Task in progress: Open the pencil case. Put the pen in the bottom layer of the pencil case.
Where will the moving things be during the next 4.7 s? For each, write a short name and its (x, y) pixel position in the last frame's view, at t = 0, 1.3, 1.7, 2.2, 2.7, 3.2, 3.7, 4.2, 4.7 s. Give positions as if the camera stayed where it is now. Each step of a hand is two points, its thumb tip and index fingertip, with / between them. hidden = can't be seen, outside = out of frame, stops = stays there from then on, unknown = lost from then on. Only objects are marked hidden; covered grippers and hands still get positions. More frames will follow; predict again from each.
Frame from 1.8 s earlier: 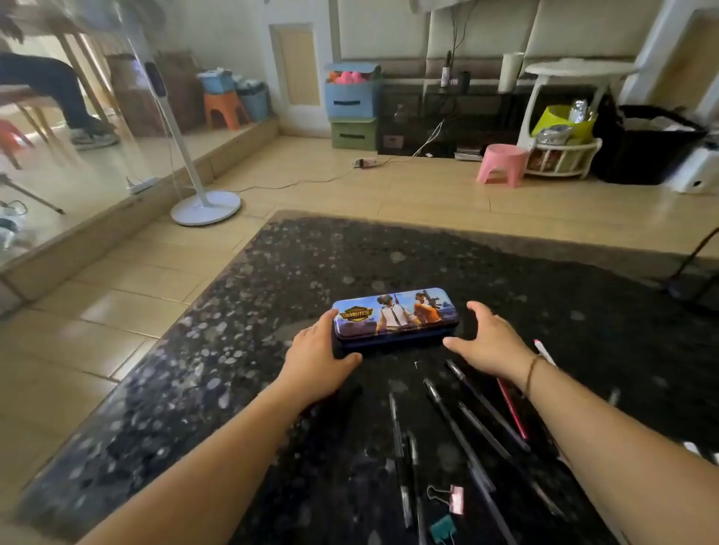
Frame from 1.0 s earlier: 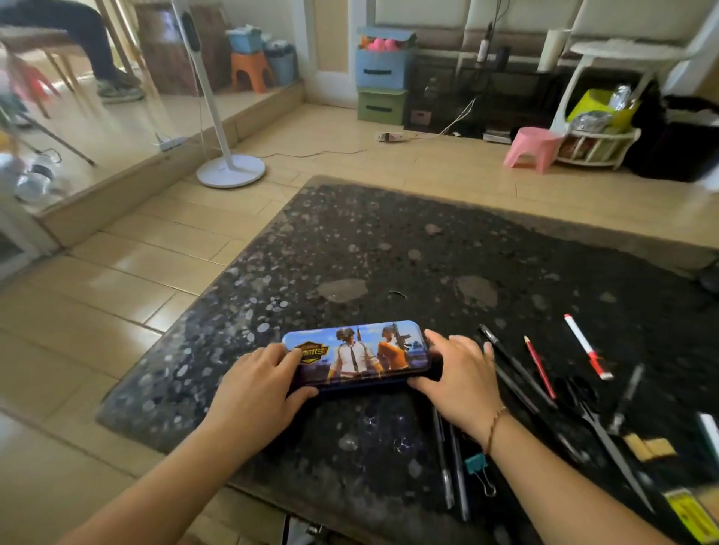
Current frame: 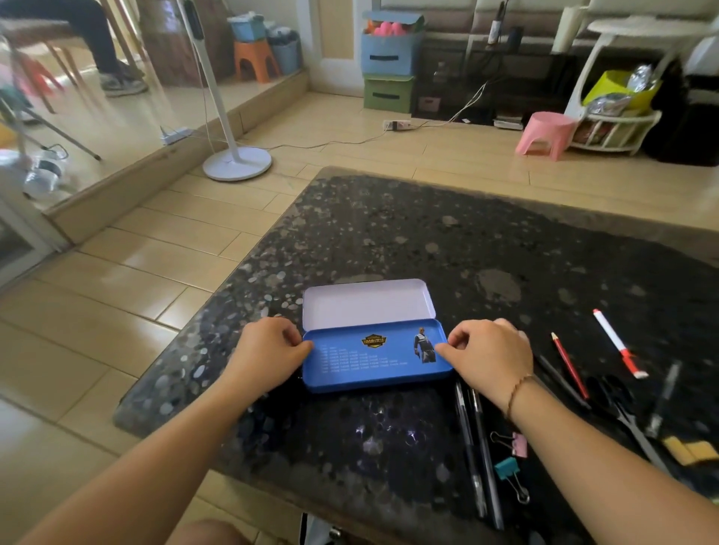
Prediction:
blue hinged tin pencil case: (372, 333) (394, 315) stops
blue inner tray: (376, 353) (363, 435) (364, 408) (396, 409) (410, 429) (408, 426) (406, 428) (403, 428) (420, 420)
black gel pen: (470, 449) (494, 408) (517, 370) (527, 377) (388, 404) (389, 396) (383, 399) (386, 398) (392, 389)
black gel pen: (486, 458) (507, 415) (532, 373) (535, 385) (538, 399) (525, 376) (403, 437) (392, 407) (397, 399)
black gel pen: (525, 383) (525, 383) (539, 356) (548, 368) stops
black gel pen: (562, 382) (562, 382) (554, 355) (561, 366) stops
left hand: (307, 340)/(299, 349) (353, 496)/(342, 371) (381, 452)/(368, 361) (394, 420)/(374, 346) (374, 444)/(361, 383) (362, 416)/(358, 397) (350, 404)/(353, 401) (358, 422)/(357, 404) (372, 415)/(370, 386)
right hand: (438, 340)/(451, 350) (502, 474)/(494, 435) (534, 416)/(519, 384) (531, 412)/(511, 392) (395, 403)/(390, 403) (531, 389)/(547, 385) (422, 432)/(424, 426) (438, 394)/(450, 380) (545, 365)/(558, 360)

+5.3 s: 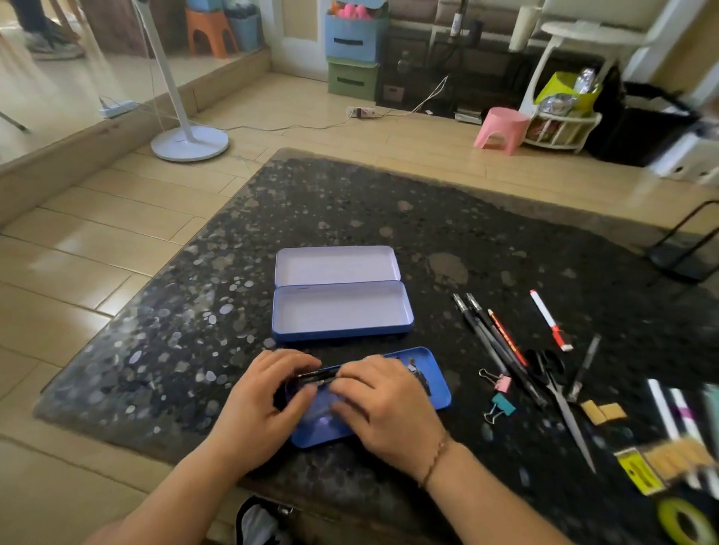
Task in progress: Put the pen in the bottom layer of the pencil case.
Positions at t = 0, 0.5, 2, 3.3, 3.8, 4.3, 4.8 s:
blue inner tray: (366, 397) (370, 395) (388, 397) (385, 395) (380, 396) stops
black gel pen: (331, 371) (347, 368) (378, 366) (378, 366) (365, 369) stops
black gel pen: (331, 380) (348, 376) (381, 375) (381, 375) (372, 377) stops
black gel pen: (483, 342) (477, 320) (368, 439) stops
black gel pen: (502, 346) (485, 316) (393, 385) (393, 385) (384, 384) (370, 384) (379, 382)
black gel pen: (337, 385) (348, 388) (375, 411) stops
black gel pen: (584, 367) (584, 367) (610, 363) (370, 435) stops
red pencil: (508, 338) (495, 314) (387, 398) (439, 427) (414, 428) stops
left hand: (316, 389)/(321, 365) (329, 397)/(332, 366) (385, 446)/(378, 363) (378, 432)/(373, 382) (312, 370)/(322, 358) (315, 392)/(322, 376) (320, 392)/(322, 378)
right hand: (337, 396)/(336, 385) (486, 344)/(500, 326) (597, 370)/(601, 363) (471, 425)/(465, 415) (417, 376)/(416, 376) (383, 376)/(386, 371) (396, 382)/(410, 373)

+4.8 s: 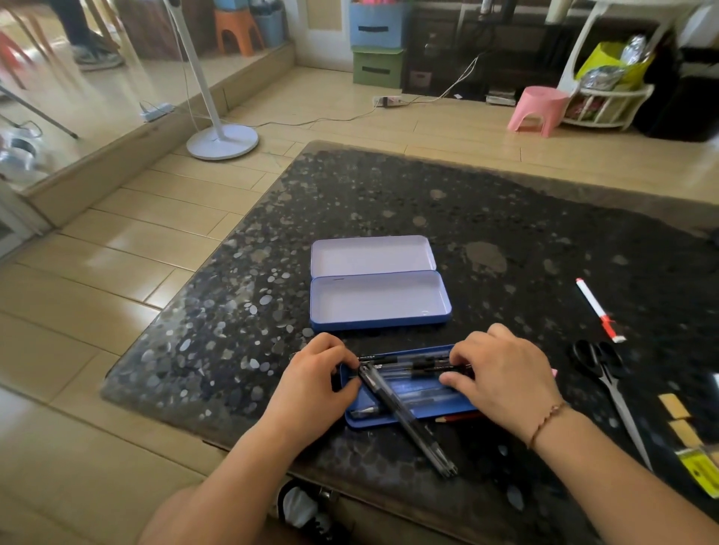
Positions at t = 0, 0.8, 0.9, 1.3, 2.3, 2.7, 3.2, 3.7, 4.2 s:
black gel pen: (418, 372) (474, 304) (440, 314) (370, 377) (398, 375) (418, 382) (414, 380) (410, 371) (410, 371)
left hand: (360, 381)/(362, 367) (362, 386)/(390, 368) (358, 391)/(380, 377) (351, 373)/(358, 373) (374, 382)/(378, 373) (369, 370)/(370, 370) (376, 378)/(379, 372) (376, 379)/(377, 370) (370, 395)/(370, 387)
right hand: (436, 372)/(450, 363) (485, 253)/(480, 232) (431, 284)/(412, 269) (378, 374)/(373, 369) (415, 361)/(424, 359) (478, 378)/(478, 370) (454, 374)/(465, 374) (447, 368)/(457, 359) (456, 383)/(456, 383)

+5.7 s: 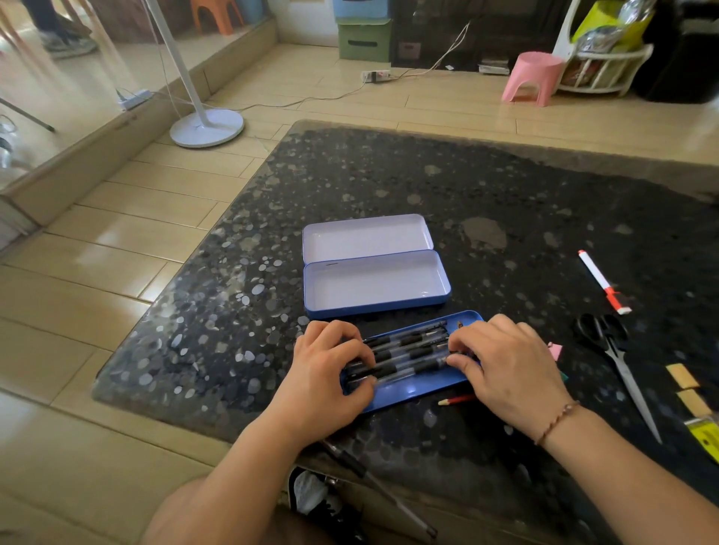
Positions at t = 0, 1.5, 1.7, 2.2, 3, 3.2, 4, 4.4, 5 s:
black gel pen: (377, 488) hidden (397, 373) (386, 383) (397, 381) stops
red pencil: (457, 400) (457, 400) (457, 400) (447, 393) (432, 385) (401, 389) (400, 404) stops
left hand: (374, 378)/(372, 365) (356, 359)/(357, 358) (336, 342)/(353, 343) (378, 394)/(374, 380) (357, 369)/(375, 346) (379, 398)/(384, 347) (394, 407)/(383, 334) (397, 406)/(383, 329) (482, 410)/(485, 341)
right hand: (451, 361)/(457, 358) (402, 440)/(407, 436) (437, 362)/(436, 361) (410, 381)/(416, 375) (454, 375)/(454, 370) (427, 379)/(422, 369) (435, 359)/(451, 306) (426, 363)/(451, 294) (571, 401)/(564, 376)

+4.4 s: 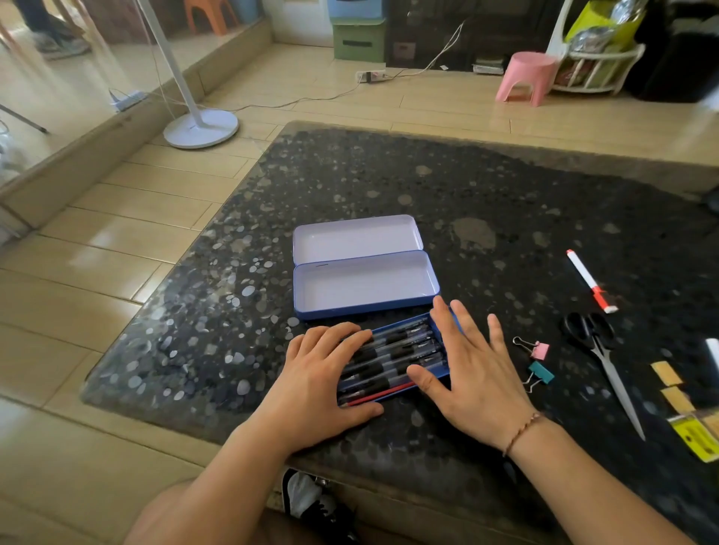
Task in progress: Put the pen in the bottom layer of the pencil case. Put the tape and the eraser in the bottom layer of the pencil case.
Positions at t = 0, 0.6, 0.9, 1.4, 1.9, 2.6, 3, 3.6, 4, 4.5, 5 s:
blue inner tray: (399, 360) (405, 360) (405, 360) (405, 360) (421, 370) (461, 402) (468, 411) (464, 404) (455, 404) stops
yellow-green tape roll: hidden outside outside outside (656, 459) (550, 398) (564, 396) stops
small tan eraser: (666, 373) (666, 373) (666, 373) (666, 373) (666, 373) (666, 373) (662, 374) (626, 363) (518, 425) (518, 421) (507, 413)
small tan eraser: (677, 399) (677, 399) (677, 399) (677, 399) (677, 399) (677, 399) hidden hidden hidden (537, 402) (544, 407)
left hand: (385, 407)/(371, 330) (467, 409)/(471, 341) (671, 445)/(678, 389) (475, 417)/(467, 333) (435, 406)/(430, 320) (474, 444)/(475, 344) (547, 457)/(542, 358) (523, 423)/(519, 363) (491, 392)/(497, 365) (550, 439)/(533, 419) (547, 425)/(548, 408)
right hand: (412, 363)/(438, 294) (554, 400)/(548, 376) outside (699, 514)/(712, 469) (568, 447)/(571, 396) (513, 405)/(510, 376) (656, 386)/(664, 357) (643, 376)/(637, 366) (535, 417)/(514, 399) (565, 403)/(541, 384) (577, 407)/(546, 387)

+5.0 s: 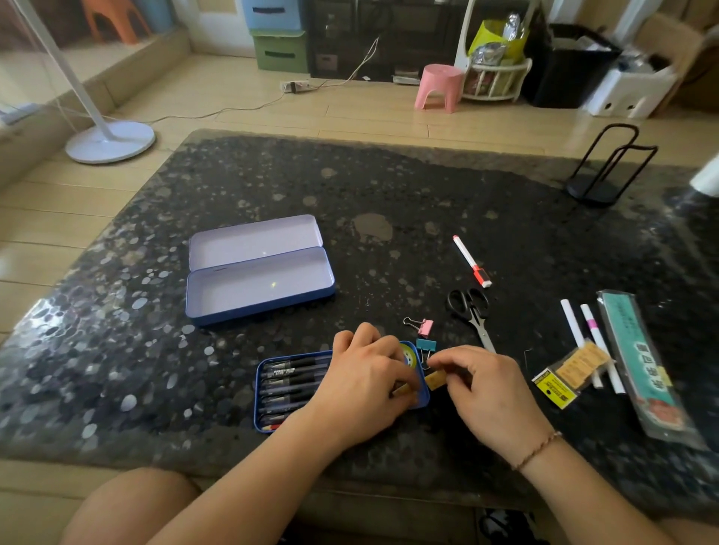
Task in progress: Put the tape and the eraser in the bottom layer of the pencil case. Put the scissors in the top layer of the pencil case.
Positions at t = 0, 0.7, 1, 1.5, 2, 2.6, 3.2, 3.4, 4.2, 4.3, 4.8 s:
blue hinged tin pencil case: (258, 267) (258, 267) (258, 267) (258, 267) (252, 285) (267, 310) (297, 329) (292, 328) stops
blue inner tray: (340, 387) (338, 380) (345, 383) (367, 359) (395, 250) (385, 247) stops
small tan eraser: (402, 389) (427, 257) stops
small tan eraser: (436, 379) (405, 399) (429, 265) stops
black-handled scissors: (479, 325) (479, 325) (479, 325) (479, 325) (479, 325) (478, 326) (431, 283) (288, 346) (264, 367) (265, 364) (258, 364)
left hand: (422, 391)/(425, 376) (390, 418)/(389, 328) (393, 420)/(390, 323) (306, 295)/(296, 266) (278, 330)/(255, 329) (339, 339)/(345, 336) (224, 320)/(223, 311) (209, 337)/(220, 327) (247, 370)/(240, 349) (246, 368)/(239, 349) (358, 340)/(354, 321)
right hand: (448, 371)/(423, 357) (412, 403)/(405, 397) (393, 426)/(385, 352) (395, 398)/(382, 316) (412, 277)/(419, 221) (469, 331)/(489, 325) (460, 317)/(459, 319) (333, 331)/(324, 336) (297, 347)/(297, 345) (295, 345)/(293, 346) (424, 342)/(421, 346)

